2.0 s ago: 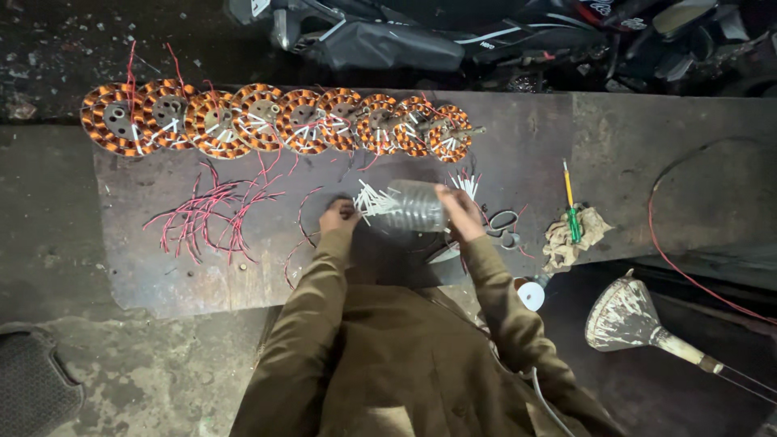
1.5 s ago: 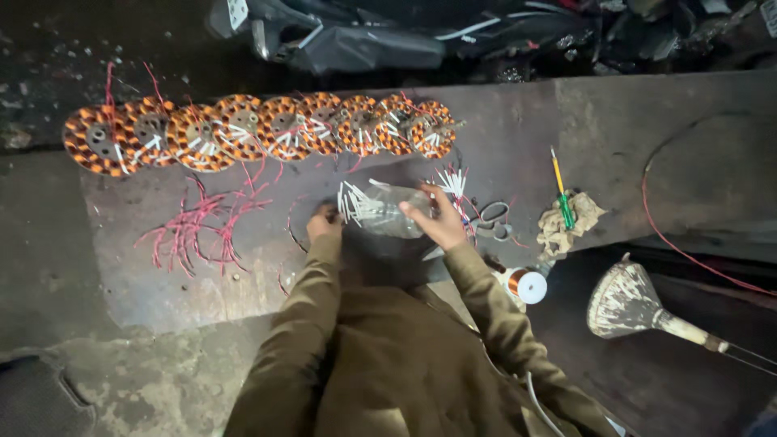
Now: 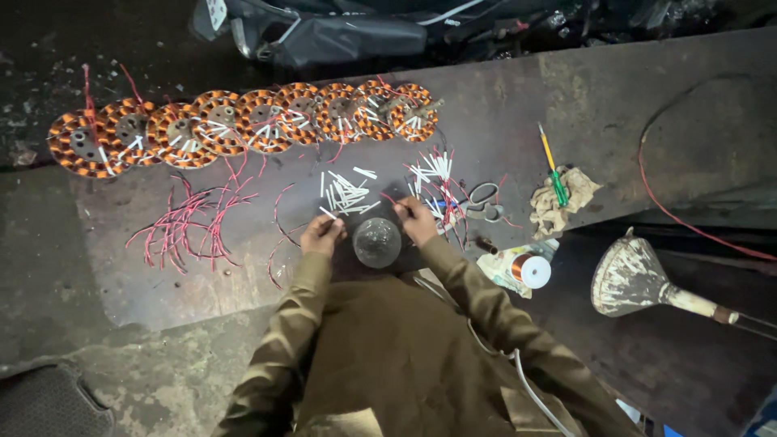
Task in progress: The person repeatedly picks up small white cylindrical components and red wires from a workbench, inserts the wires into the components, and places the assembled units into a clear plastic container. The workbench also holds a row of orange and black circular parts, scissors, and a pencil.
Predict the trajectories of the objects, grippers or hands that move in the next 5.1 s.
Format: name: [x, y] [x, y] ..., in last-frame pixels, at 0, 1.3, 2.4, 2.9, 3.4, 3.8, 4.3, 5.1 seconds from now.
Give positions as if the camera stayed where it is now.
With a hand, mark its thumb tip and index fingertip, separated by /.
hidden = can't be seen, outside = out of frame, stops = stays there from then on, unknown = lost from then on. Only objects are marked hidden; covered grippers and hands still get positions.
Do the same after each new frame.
red wire: [392, 203] [383, 199] [380, 207] [380, 193] [395, 197] [393, 197] [385, 186] [386, 198]
white sleeve: [328, 214] [353, 190] [370, 206] [369, 196] [389, 195] [389, 192] [387, 186] [377, 195]
left hand: [343, 212]/[339, 202] [361, 199]/[343, 178] [385, 218]/[364, 180] [383, 205]/[367, 172] [324, 171]/[310, 165] [330, 175]/[314, 166] [343, 174]/[339, 164] [341, 175]/[337, 167]
right hand: [384, 193]/[387, 192] [391, 209]/[394, 210] [396, 199]/[397, 199] [398, 207]/[407, 196] [404, 216]/[413, 208] [404, 212]/[414, 202] [401, 204]/[411, 196] [393, 216]/[403, 210]

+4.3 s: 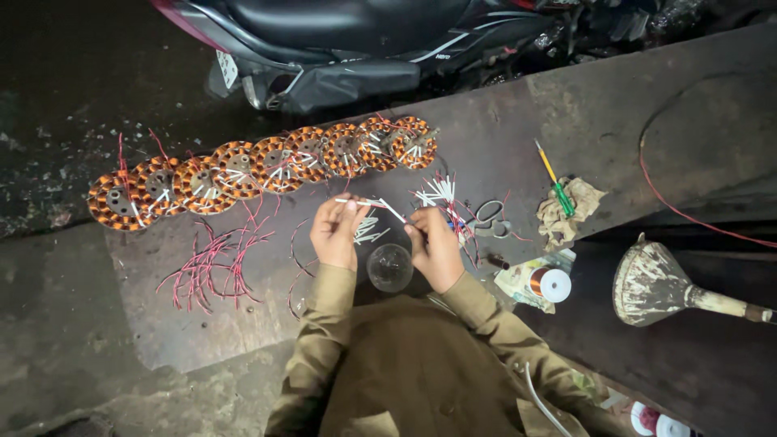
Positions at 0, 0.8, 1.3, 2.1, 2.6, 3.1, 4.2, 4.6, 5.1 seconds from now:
red wire: [391, 212] [393, 223] [390, 230] [397, 230] [408, 228] [439, 224] hidden hidden hidden
red wire: [293, 246] [293, 246] [293, 246] [293, 246] [293, 246] [295, 243] [378, 231] [388, 222] [407, 236]
white sleeve: [393, 212] [384, 221] [373, 226] [377, 216] [388, 204] [428, 203] hidden hidden hidden
white sleeve: [350, 202] [350, 203] [354, 203] [374, 207] [398, 201] [425, 196] hidden hidden hidden
left hand: [352, 205]/[347, 196] [350, 206]/[345, 199] [350, 206]/[347, 190] [371, 209]/[365, 185] [392, 212]/[386, 194] [341, 218]/[330, 210] [371, 246]/[375, 241] [382, 218]/[382, 214] [333, 195]/[334, 193]
right hand: [408, 228]/[416, 219] [401, 240]/[410, 233] [395, 244]/[404, 239] [402, 234]/[411, 230] [412, 227]/[413, 217] [430, 204]/[438, 198] [375, 220]/[376, 221] [395, 230]/[396, 231] [414, 229]/[425, 244]

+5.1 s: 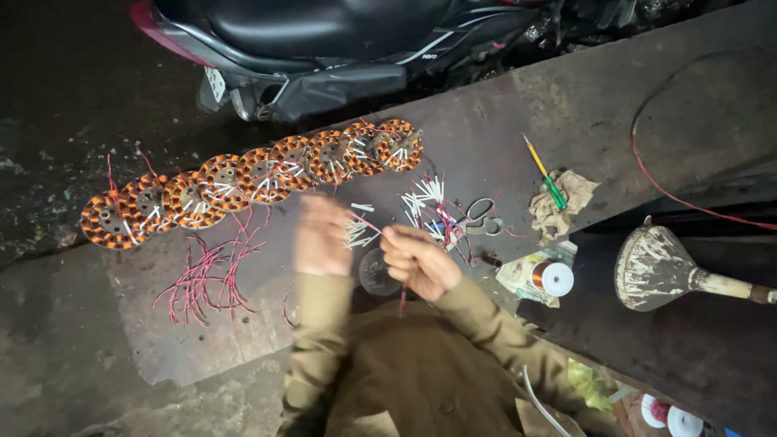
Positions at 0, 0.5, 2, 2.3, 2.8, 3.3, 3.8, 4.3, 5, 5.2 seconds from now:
red wire: [388, 240] [423, 226] [390, 229] [388, 233] [392, 235] [398, 228] [398, 231] [402, 229] stops
left hand: [313, 203]/[314, 202] [339, 204]/[352, 195] [361, 204]/[353, 181] [346, 199]/[339, 179] [353, 200]/[349, 181] [352, 201]/[345, 185] [356, 201]/[347, 183] [359, 202]/[354, 184] stops
right hand: [390, 234]/[402, 248] [423, 233]/[422, 239] [400, 232]/[398, 228] [398, 237]/[399, 236] [402, 238]/[400, 237] [409, 234]/[409, 231] [406, 239]/[408, 233] [411, 237]/[411, 232] stops

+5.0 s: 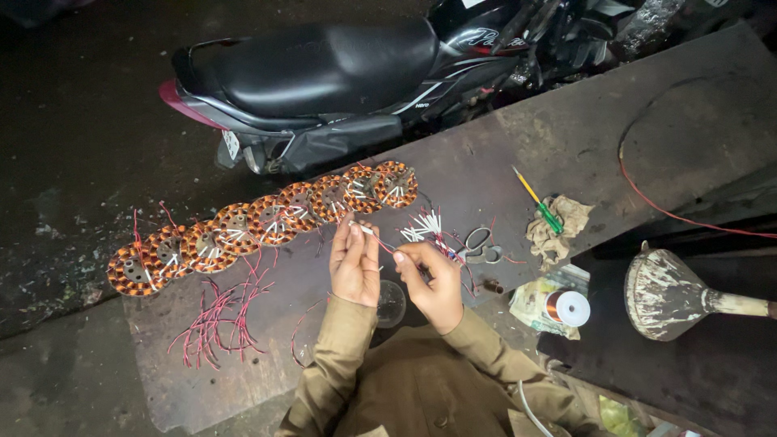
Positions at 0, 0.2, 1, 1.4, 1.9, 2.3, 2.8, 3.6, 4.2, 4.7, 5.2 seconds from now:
red wire: [390, 249] [389, 250] [402, 239] [405, 244] [409, 245] [422, 253] [438, 242] hidden hidden hidden hidden
red wire: [294, 336] [294, 336] [294, 336] [294, 336] [294, 336] [294, 336] [303, 315] [364, 284] [436, 285] [421, 275] [414, 267]
pair of white sleeves: [362, 228] [361, 227] [372, 228] [371, 226] [371, 222] [392, 227] [427, 229] hidden hidden hidden hidden
left hand: [355, 233]/[351, 216] [354, 231]/[349, 213] [367, 229]/[357, 213] [367, 228]/[357, 209] [370, 225]/[349, 202] [391, 229]/[360, 199] [316, 278]/[300, 273] [359, 275]/[359, 271] [334, 267]/[327, 266] [324, 270]/[318, 267] [321, 277]/[318, 270]
right hand: [398, 255]/[399, 255] [399, 256]/[400, 255] [415, 237]/[416, 235] [408, 237]/[403, 238] [415, 243]/[415, 227] [424, 245]/[429, 221] [438, 236]/[445, 217] [374, 275]/[364, 270] [439, 275]/[432, 271] [423, 265]/[427, 271] [417, 260]/[422, 266]

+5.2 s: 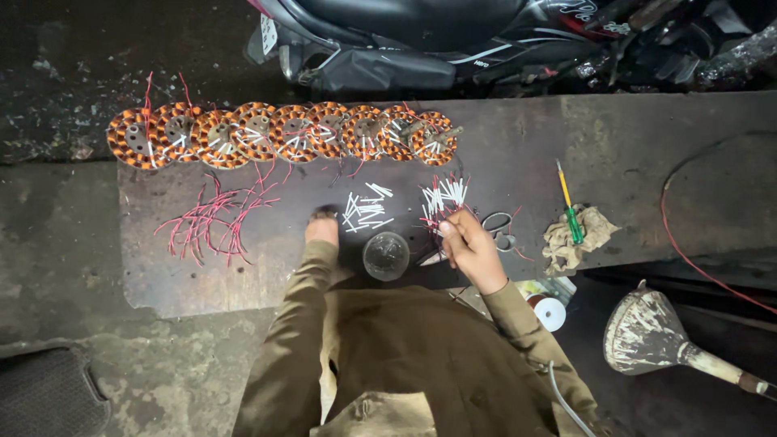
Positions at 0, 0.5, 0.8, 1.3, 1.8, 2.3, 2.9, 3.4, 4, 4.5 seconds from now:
red wire: [444, 233] [451, 231] [426, 230] [423, 222] [425, 223] [430, 227] [429, 222] [429, 219] [447, 250] [468, 255]
pair of white sleeves: hidden hidden [377, 188] [398, 194] [402, 193] [405, 196] [411, 193] [412, 191] [418, 192] [436, 198]
left hand: [332, 210]/[331, 201] [328, 203]/[326, 196] [379, 194]/[379, 181] [397, 198]/[391, 171] [399, 197]/[392, 168] [404, 201]/[395, 170] [406, 198]/[397, 167] [406, 197]/[399, 166] [419, 199]/[401, 163] [436, 205]/[429, 168]
right hand: [444, 226]/[446, 234] [452, 226]/[451, 227] [427, 230]/[429, 224] [425, 232]/[433, 231] [431, 231]/[432, 233] [434, 238]/[443, 236] [434, 237]/[440, 235] [433, 237]/[441, 239] [449, 224]/[465, 202] [463, 229]/[462, 206]

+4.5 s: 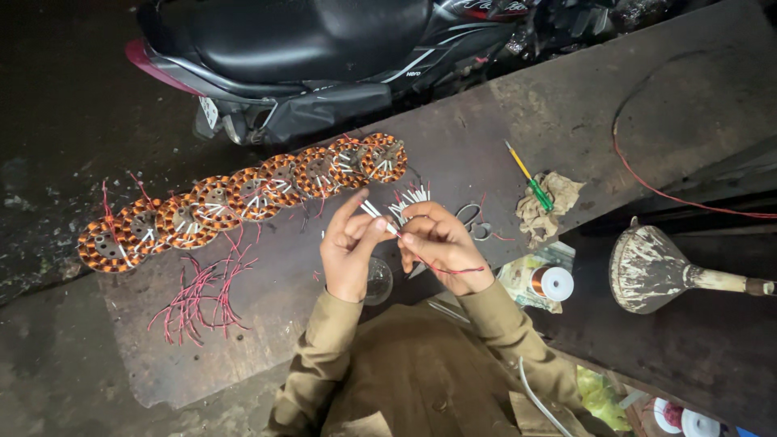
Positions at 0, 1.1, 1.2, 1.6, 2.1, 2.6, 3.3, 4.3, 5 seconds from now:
red wire: [425, 260] [417, 222] [414, 229] hidden hidden hidden hidden hidden hidden
red wire: hidden hidden hidden [216, 256] [268, 248] [349, 264] [418, 260] [367, 261] [331, 254]
pair of white sleeves: [379, 217] [419, 218] [408, 227] hidden hidden hidden hidden hidden hidden
pair of white sleeves: hidden hidden hidden hidden hidden hidden hidden [317, 247] [299, 229]
left hand: [381, 224]/[366, 192] [227, 272]/[219, 254] [221, 263]/[221, 254] [214, 257]/[213, 247] [270, 251]/[278, 249] [247, 216]/[244, 211] [327, 249]/[327, 239] [321, 250]/[320, 245] [303, 238]/[287, 208]
right hand: [410, 238]/[404, 217] [412, 223]/[415, 208] [404, 236]/[409, 223] [336, 263]/[344, 255] [270, 257]/[276, 263] [352, 257]/[352, 271] [421, 265]/[419, 269] [370, 264]/[370, 264] [334, 256]/[334, 258]

